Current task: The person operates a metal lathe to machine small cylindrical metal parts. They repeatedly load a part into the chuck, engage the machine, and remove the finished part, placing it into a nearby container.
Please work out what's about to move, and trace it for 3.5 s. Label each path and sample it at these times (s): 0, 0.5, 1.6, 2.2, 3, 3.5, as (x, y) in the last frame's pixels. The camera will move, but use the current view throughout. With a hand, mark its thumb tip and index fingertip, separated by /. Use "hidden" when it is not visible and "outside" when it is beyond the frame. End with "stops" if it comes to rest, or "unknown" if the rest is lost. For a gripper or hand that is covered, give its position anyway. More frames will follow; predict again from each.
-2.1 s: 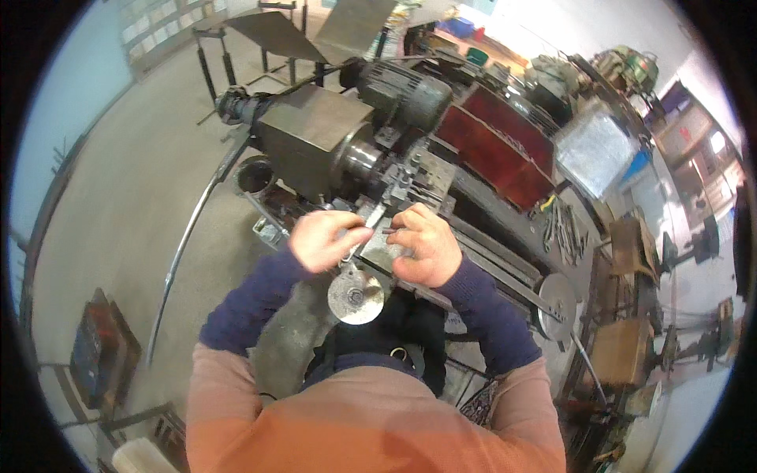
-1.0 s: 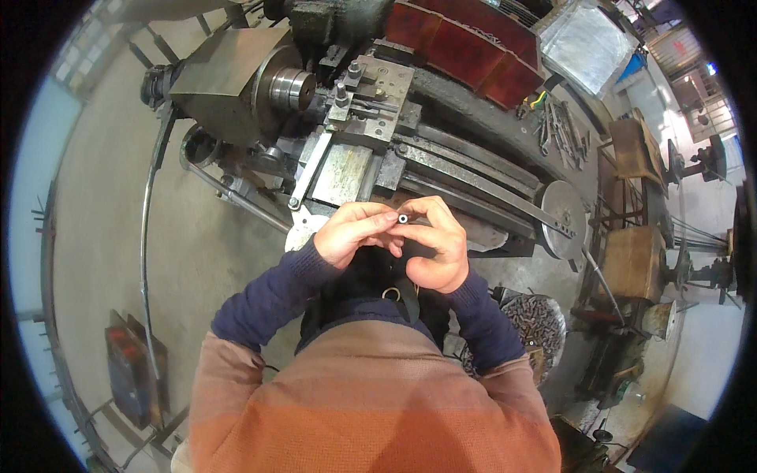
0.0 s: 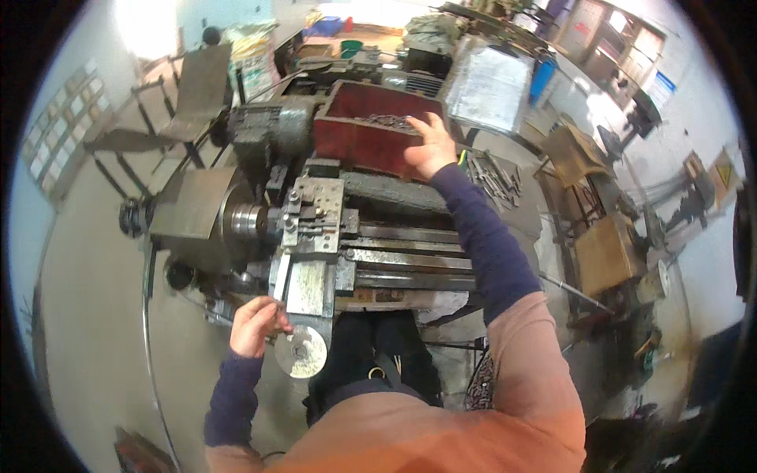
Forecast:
left hand: (268, 306)/(278, 305) (233, 301)/(228, 295) (237, 303)/(234, 296) (371, 317)/(383, 329) (364, 318)/(385, 329) (369, 324)/(371, 329)
right hand: (407, 156)/(404, 128) (522, 339)/(528, 323) (523, 394)/(532, 387) (417, 367)/(390, 330) (399, 369)/(376, 332) (384, 361)/(372, 333)

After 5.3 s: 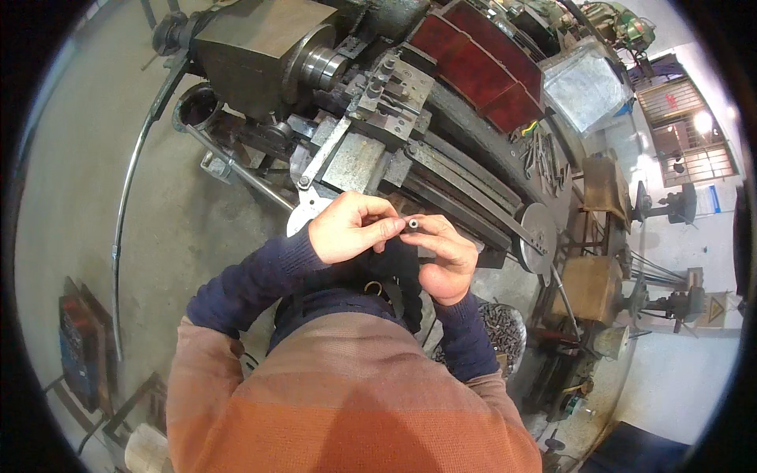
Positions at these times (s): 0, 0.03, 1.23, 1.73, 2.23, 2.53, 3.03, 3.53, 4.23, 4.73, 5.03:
small cylindrical metal part: (413, 225) (413, 224) (416, 228) (406, 229) (293, 73) (247, 19) hidden hidden hidden hidden hidden
left hand: (403, 224)/(397, 237) (404, 225)/(398, 237) (412, 237)/(399, 229) (394, 234)/(393, 227) (280, 83)/(278, 72) (240, 33)/(244, 25) (233, 28)/(243, 4) (251, 107)/(256, 85) (284, 150)/(297, 135) (301, 158)/(310, 142) (296, 160)/(305, 142)
right hand: (421, 274)/(409, 234) (421, 274)/(409, 234) (420, 265)/(415, 241) (416, 263)/(409, 237) (427, 263)/(422, 236) (435, 266)/(430, 241) (457, 279)/(455, 257) (501, 375)/(508, 367) (476, 371)/(486, 360) stops

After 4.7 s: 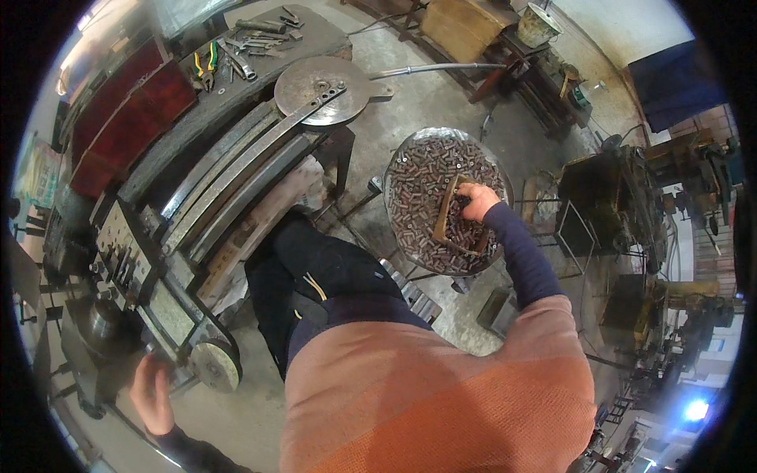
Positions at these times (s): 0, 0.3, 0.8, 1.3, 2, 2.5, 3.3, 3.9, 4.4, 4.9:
small cylindrical metal part: hidden hidden hidden hidden hidden (219, 295) (215, 327) (210, 332) (206, 337) (177, 342)
left hand: (159, 373)/(151, 356) (162, 372)/(152, 356) (165, 372)/(157, 355) (166, 370)/(157, 354) (174, 366)/(165, 348) (209, 300)/(240, 298) (200, 320)/(228, 323) (216, 326)/(224, 333) (171, 410)/(177, 403) outside
right hand: (466, 212)/(458, 192) (465, 208)/(457, 192) (467, 209)/(459, 195) (466, 204)/(460, 196) (489, 191)/(474, 172) (284, 330)/(233, 293) (266, 329)/(213, 335) (260, 335)/(228, 331) (234, 362)/(220, 337) (210, 369)/(197, 340)

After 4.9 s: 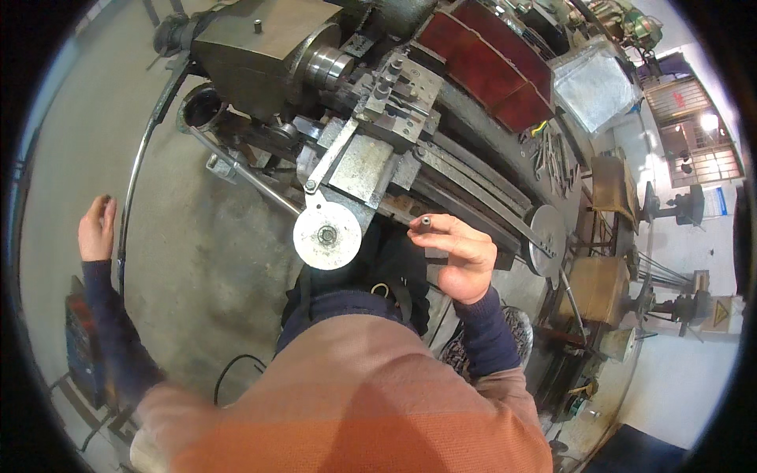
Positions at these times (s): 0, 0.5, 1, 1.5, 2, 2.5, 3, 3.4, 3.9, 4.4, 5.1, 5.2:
small cylindrical metal part: (426, 221) (366, 102) (357, 88) (335, 134) (361, 176) (347, 187) (362, 138) (357, 88) (346, 89) (355, 87) hidden hidden
long steel chuck clamping lever: (131, 177) (142, 169) (144, 167) (123, 186) (123, 186) (123, 186) (123, 186) (134, 168) (132, 172) (97, 159) (109, 148) (109, 148)
left hand: (111, 202)/(108, 198) (139, 242)/(127, 242) (140, 243)/(129, 246) (167, 197)/(173, 189) (344, 164)/(368, 178) (346, 167)/(347, 182) (238, 158)/(243, 148) (128, 237)/(117, 216) (134, 232)/(125, 227) (87, 195)/(86, 192) (204, 164)/(209, 154) (201, 168)/(202, 156)
right hand: (441, 278)/(420, 238) (398, 132)/(370, 104) (372, 99)/(363, 89) (368, 172)/(338, 141) (381, 221)/(348, 184) (381, 221)/(353, 192) (393, 179)/(366, 150) (370, 98)/(367, 91) (363, 91)/(353, 85) (369, 95)/(359, 88) (538, 240)/(538, 219) (554, 259)/(557, 242)

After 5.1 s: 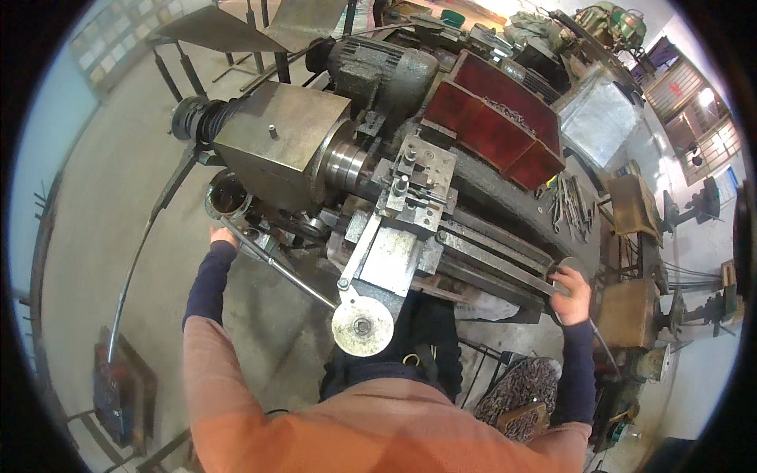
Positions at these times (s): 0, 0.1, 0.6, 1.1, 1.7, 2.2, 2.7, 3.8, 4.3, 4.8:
long steel chuck clamping lever: (149, 227) (149, 227) (149, 227) (149, 227) (149, 227) (149, 227) (149, 227) (149, 227) (149, 227) (171, 266)
carriage feed lever with gray disc: (604, 348) (604, 348) (592, 344) (569, 365) (567, 364) (590, 340) (587, 346) (592, 367) (588, 379) (588, 379)
left hand: (233, 243)/(237, 233) (231, 247)/(231, 235) (230, 216)/(228, 218) (240, 221)/(235, 222) (239, 218)/(238, 218) (242, 219)/(242, 220) (240, 213)/(241, 218) (252, 238)/(245, 236) (194, 233)/(188, 223) (170, 294)/(167, 309)
right hand: (559, 296)/(557, 276) (577, 306)/(579, 289) (588, 352)/(592, 348) (562, 377)/(567, 381) (561, 376)/(568, 380) (590, 346)/(594, 346) (583, 357)/(590, 355) (582, 337)/(589, 325) (436, 208)/(426, 177) (373, 179)/(375, 172)

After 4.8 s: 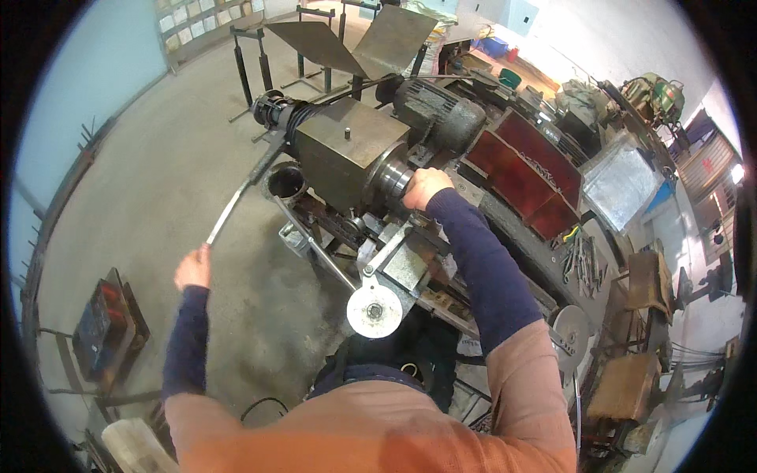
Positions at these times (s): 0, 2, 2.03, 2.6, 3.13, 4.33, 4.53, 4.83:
small cylindrical metal part: hidden (434, 294) (434, 294) (430, 294) (399, 258) (415, 194) hidden hidden
long steel chuck clamping lever: (225, 216) (226, 218) (226, 218) (226, 218) (226, 218) (194, 188) stops
left hand: (209, 244)/(199, 258) (430, 290)/(429, 304) (431, 290)/(429, 305) (427, 299)/(421, 300) (391, 262)/(390, 257) (171, 204)/(168, 197) (245, 215)/(245, 209) (268, 225)/(265, 223)
right hand: (416, 197)/(418, 192) (436, 328)/(430, 302) (434, 328)/(429, 302) (435, 331)/(427, 305) (422, 283)/(408, 264) (420, 205)/(415, 194) (441, 218)/(435, 196) (545, 323)/(546, 303)

